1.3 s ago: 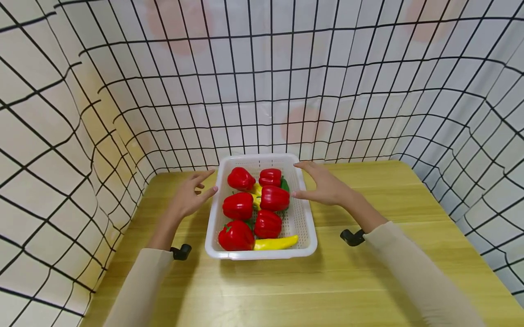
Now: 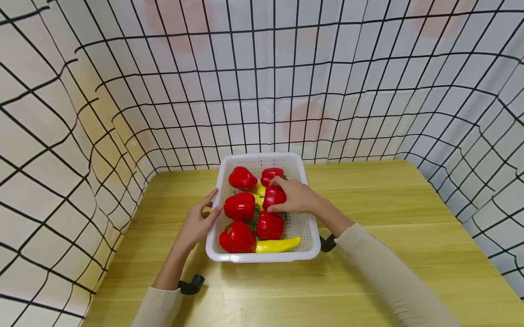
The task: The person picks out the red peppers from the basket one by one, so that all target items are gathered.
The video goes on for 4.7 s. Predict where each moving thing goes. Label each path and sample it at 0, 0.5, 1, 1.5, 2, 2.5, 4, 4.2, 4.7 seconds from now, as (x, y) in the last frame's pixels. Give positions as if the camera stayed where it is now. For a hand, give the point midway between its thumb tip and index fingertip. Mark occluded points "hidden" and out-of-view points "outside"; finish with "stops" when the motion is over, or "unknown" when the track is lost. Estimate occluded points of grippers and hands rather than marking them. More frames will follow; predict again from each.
red bell pepper: (274, 198) (274, 197) (276, 191) (286, 177) (310, 166) (324, 172) (322, 178) stops
right hand: (272, 198) (273, 195) (276, 191) (290, 176) (316, 163) (331, 168) (334, 171) (333, 168) (319, 169)

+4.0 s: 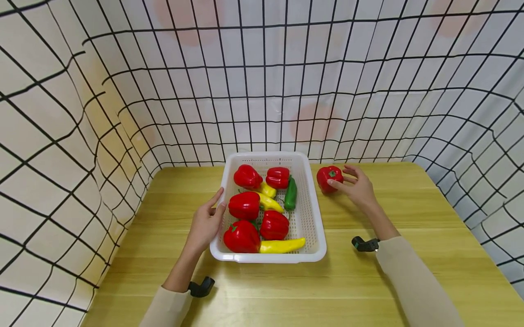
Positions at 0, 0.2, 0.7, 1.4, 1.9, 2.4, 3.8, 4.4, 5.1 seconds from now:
red bell pepper: (274, 225) (274, 225) (274, 225) (274, 225) (274, 225) (274, 225) (271, 225) (281, 201) (327, 179)
right hand: (341, 172) (341, 169) (326, 170) (286, 188) (270, 201) (267, 216) (270, 222) (286, 199) (333, 176)

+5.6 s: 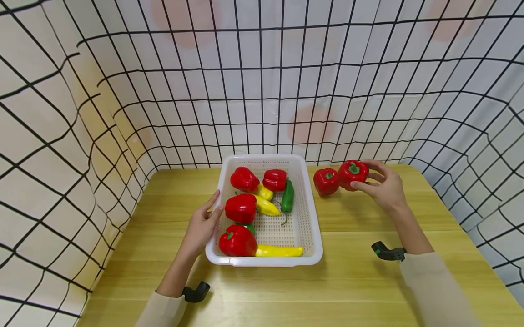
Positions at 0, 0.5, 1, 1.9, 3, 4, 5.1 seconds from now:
right hand: (360, 171) (363, 173) (360, 178) (363, 174) (298, 188) (248, 230) (249, 234)

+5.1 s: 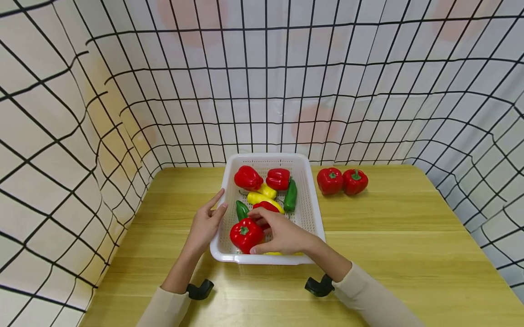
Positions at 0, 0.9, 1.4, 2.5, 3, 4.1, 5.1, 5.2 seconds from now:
red bell pepper: (246, 234) (258, 219) (286, 201) (338, 192) (337, 199) (334, 201) stops
right hand: (253, 232) (262, 216) (291, 200) (342, 190) (342, 197) (343, 198) (314, 187) (307, 188)

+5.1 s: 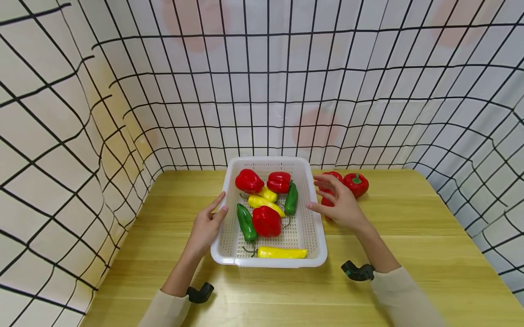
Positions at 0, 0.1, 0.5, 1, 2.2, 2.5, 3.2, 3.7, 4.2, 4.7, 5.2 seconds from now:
red bell pepper: (267, 221) (267, 221) (267, 221) (267, 221) (268, 222) (270, 219) (266, 217) (273, 206) (304, 197) (337, 194) (365, 195)
right hand: (315, 190) (308, 191) (286, 198) (270, 207) (268, 216) (269, 215) (271, 214) (281, 205) (313, 197) (346, 193) (374, 196)

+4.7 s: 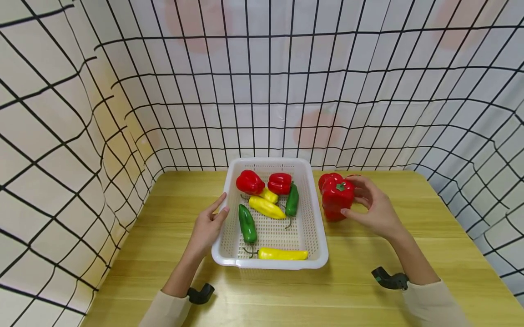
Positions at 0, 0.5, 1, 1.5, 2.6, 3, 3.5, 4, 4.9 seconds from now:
red bell pepper: (337, 195) (366, 197) (367, 205) (364, 207) stops
right hand: (347, 194) (374, 197) (376, 205) (372, 207) (373, 187) (348, 173) (307, 161) (285, 165) (282, 182)

